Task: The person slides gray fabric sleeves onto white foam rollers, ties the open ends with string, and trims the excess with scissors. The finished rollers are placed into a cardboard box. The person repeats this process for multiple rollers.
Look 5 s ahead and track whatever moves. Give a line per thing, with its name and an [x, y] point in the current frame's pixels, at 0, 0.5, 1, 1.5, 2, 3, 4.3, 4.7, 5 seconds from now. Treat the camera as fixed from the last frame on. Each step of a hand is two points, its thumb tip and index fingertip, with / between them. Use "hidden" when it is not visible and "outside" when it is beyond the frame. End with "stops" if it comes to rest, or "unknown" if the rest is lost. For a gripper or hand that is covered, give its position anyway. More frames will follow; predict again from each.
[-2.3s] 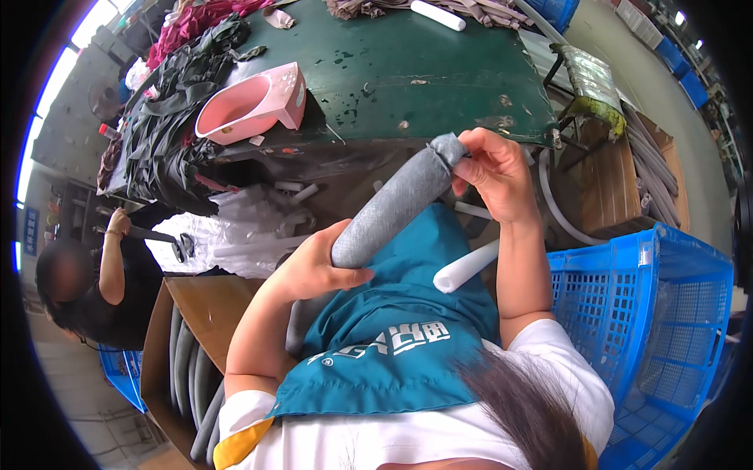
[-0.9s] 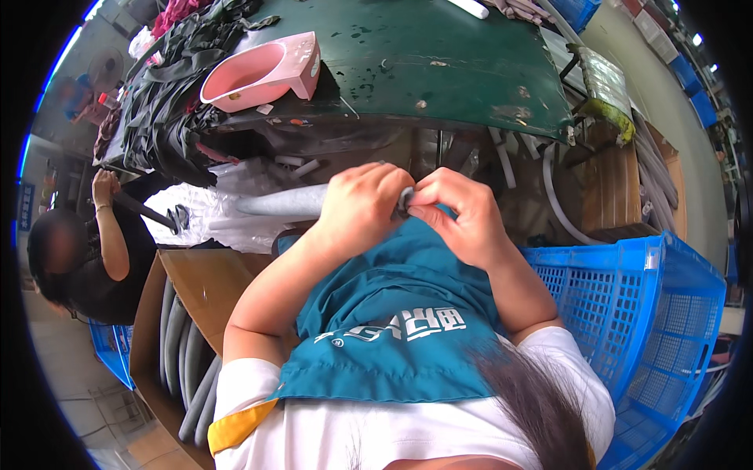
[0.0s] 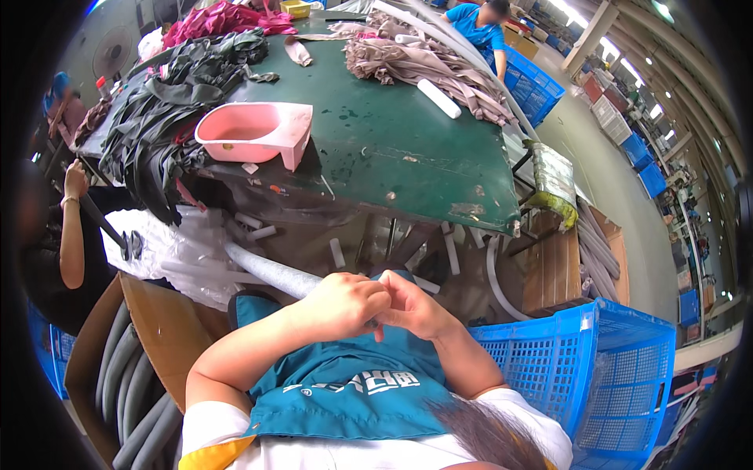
gray fabric-covered foam roller: [294, 283] [271, 282] [296, 292] [279, 294] [124, 352] [129, 405] stops
white foam roller: [434, 319] [434, 319] [434, 319] [434, 319] [434, 319] [439, 289] [439, 295] [433, 294] [433, 297]
gray fabric sleeve: hidden hidden hidden hidden hidden hidden [230, 136] [212, 204] [244, 194]
left hand: [374, 329]/[375, 310] [370, 331]/[371, 321] [359, 336]/[369, 268] [357, 332]/[357, 285] [127, 372]/[105, 340] [184, 139]/[185, 127] [242, 122]/[249, 123] [230, 133]/[231, 131] [246, 108]/[231, 114]
right hand: [377, 315]/[377, 299] [354, 322]/[354, 307] [362, 310]/[347, 288] [380, 305]/[370, 293] [381, 271]/[370, 266] [382, 308]/[388, 294] [384, 309]/[388, 294] [375, 314]/[379, 297] [371, 314]/[377, 296]

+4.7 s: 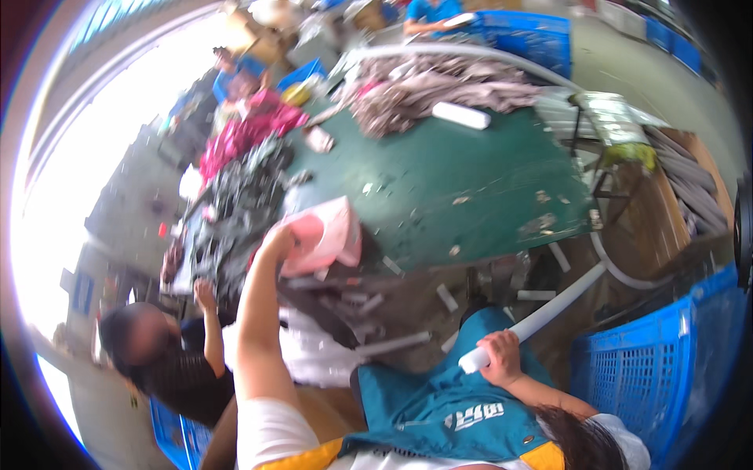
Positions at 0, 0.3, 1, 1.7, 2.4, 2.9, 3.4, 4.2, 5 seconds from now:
white foam roller: [539, 320] [547, 322] [494, 362] [534, 352] stops
gray fabric sleeve: [308, 303] [332, 287] [351, 278] [426, 348] [427, 341] [431, 348] [424, 344] [431, 339] [427, 344]
left hand: [297, 239]/[298, 236] [297, 216]/[288, 225] [364, 289]/[341, 273] [433, 356]/[421, 338] [419, 355]/[422, 350] [430, 350]/[437, 352] [420, 346]/[427, 344] [427, 345]/[426, 345] [423, 346]/[417, 349]
right hand: [484, 359]/[482, 344] [480, 359]/[481, 343] [475, 378]/[463, 349] [427, 349]/[432, 347] [435, 341]/[433, 340] [435, 345]/[434, 346] [433, 340]/[432, 345] [436, 342]/[444, 341] [433, 352]/[440, 350]

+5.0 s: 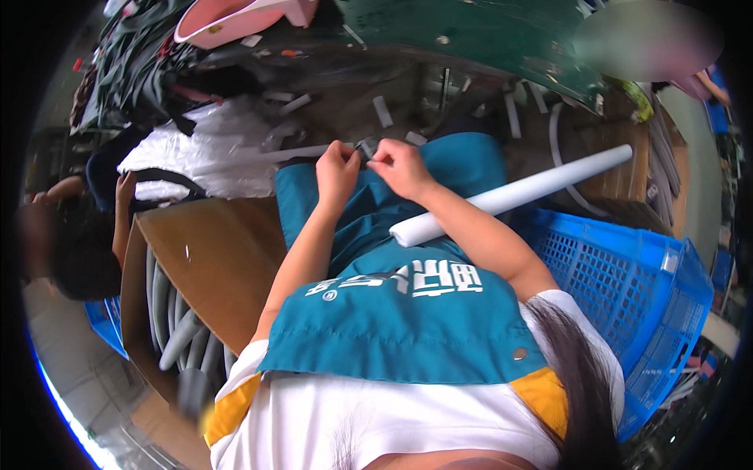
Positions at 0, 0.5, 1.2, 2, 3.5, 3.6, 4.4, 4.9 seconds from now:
white foam roller: [515, 195] [515, 195] [515, 195] [515, 195] [515, 195] [515, 195] [515, 195] [503, 217]
gray fabric sleeve: [364, 150] [371, 150] [367, 144] [376, 143] [389, 153] [390, 152] [357, 169] [350, 148]
left hand: [357, 153]/[349, 156] [365, 162]/[357, 164] [361, 148]/[351, 159] [372, 149]/[363, 146] [385, 160]/[376, 155] [385, 161]/[376, 155] [356, 138]/[374, 145] [336, 129]/[360, 131]
right hand: [371, 161]/[381, 160] [377, 156]/[386, 152] [373, 153]/[369, 148] [380, 149]/[387, 138] [392, 152]/[395, 147] [394, 151]/[397, 147] [366, 169]/[372, 156] [447, 245]/[430, 216]

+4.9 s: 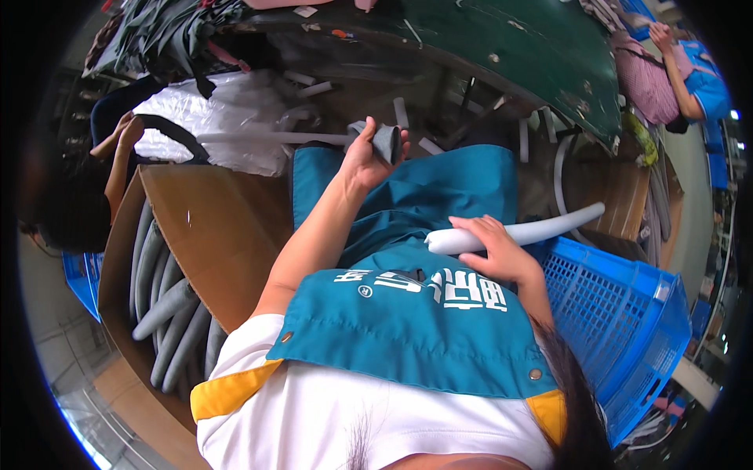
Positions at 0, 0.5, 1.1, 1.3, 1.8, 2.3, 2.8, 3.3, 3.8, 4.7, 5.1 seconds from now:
white foam roller: [520, 234] [482, 194] [476, 217] [489, 198] [461, 207] [462, 201] [487, 191] [460, 218] [447, 223] [452, 208] [435, 194]
gray fabric sleeve: [381, 140] [353, 110] [346, 86] [346, 92] [365, 90] [322, 97] [343, 113] [304, 89] [323, 102] [331, 105] [336, 92]
left hand: [372, 118]/[395, 126] [340, 95]/[367, 83] [371, 88]/[360, 68] [370, 82]/[362, 67] [403, 97]/[390, 80] [324, 85]/[351, 70] [388, 114]/[405, 117] [343, 97]/[352, 91] [356, 106]/[371, 112] [364, 104]/[378, 109] [383, 110]/[390, 114]
right hand: [463, 252]/[452, 221] [427, 153]/[420, 121] [435, 147]/[427, 138] [422, 147]/[435, 122] [417, 138]/[429, 129] [427, 203]/[434, 167] [432, 182]/[445, 149] [406, 190]/[404, 184] [396, 187]/[406, 184] [406, 175]/[416, 185] [400, 165]/[405, 170]

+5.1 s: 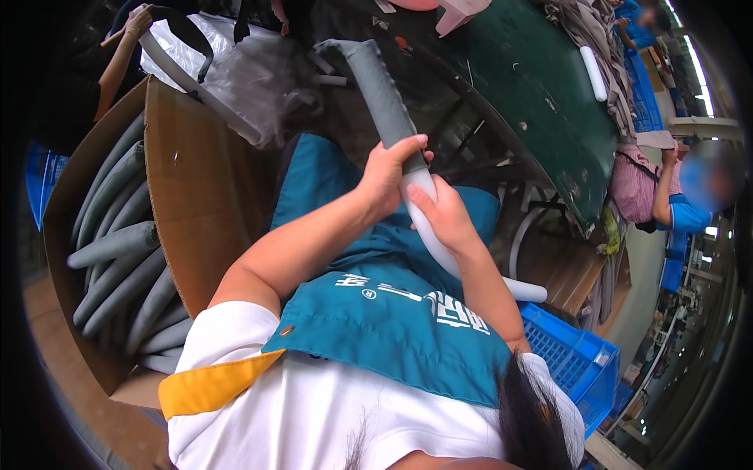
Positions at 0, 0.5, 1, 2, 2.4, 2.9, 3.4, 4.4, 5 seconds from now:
white foam roller: [426, 223] [419, 209] [426, 200] [518, 232] [530, 217] [533, 209] [543, 215] [514, 189] [546, 196]
gray fabric sleeve: [380, 96] [368, 99] [372, 118] [529, 241] [541, 221] [542, 213] [552, 218] [522, 194] [554, 200]
left hand: [418, 131]/[418, 138] [407, 126]/[409, 134] [382, 101]/[389, 105] [521, 261]/[540, 225] [531, 247]/[550, 211] [535, 245]/[551, 211] [539, 236]/[554, 202] [523, 206]/[530, 171] [544, 200]/[556, 179]
right hand: [413, 187]/[411, 193] [406, 195]/[409, 191] [415, 205]/[423, 199] [567, 258]/[578, 249] [569, 263]/[571, 249] [572, 270]/[570, 235] [568, 262]/[575, 243] [550, 218]/[558, 214] [561, 224]/[578, 227]

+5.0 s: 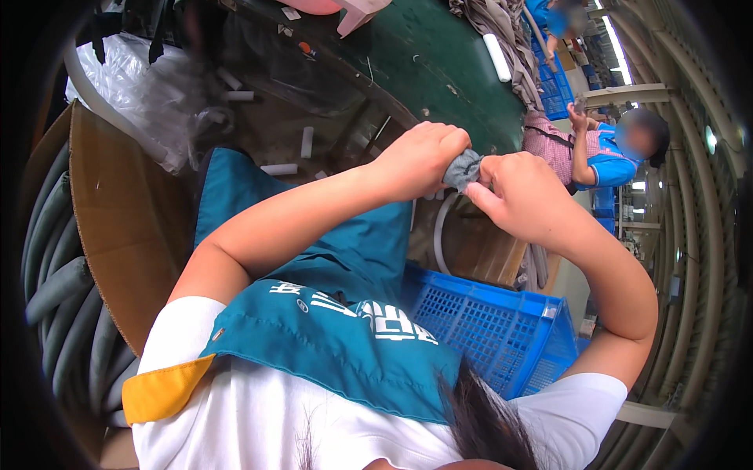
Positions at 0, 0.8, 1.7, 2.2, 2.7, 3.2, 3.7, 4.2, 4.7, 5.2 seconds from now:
white foam roller: [454, 170] [458, 149] [454, 167] [411, 165] [410, 165] [407, 167] [399, 171] [410, 165] [422, 142] [432, 169]
gray fabric sleeve: [462, 172] [475, 147] [371, 152] [374, 174] [371, 178] [373, 179] [372, 183] [389, 176] [398, 152] [407, 179]
left hand: [453, 175]/[461, 152] [463, 171]/[466, 142] [319, 165]/[326, 133] [298, 235]/[291, 228] [288, 265]/[278, 252] [273, 271]/[270, 256] [290, 272]/[283, 259] [293, 283]/[288, 264] [306, 244]/[304, 210] [261, 279]/[272, 231]
right hand: [472, 191]/[490, 192] [512, 148]/[512, 183] [430, 161]/[435, 145] [463, 133]/[462, 134] [461, 126]/[464, 125] [465, 129]/[470, 129] [477, 129]/[479, 124] [505, 115]/[508, 115] [513, 112]/[517, 108] [521, 123]/[527, 122]

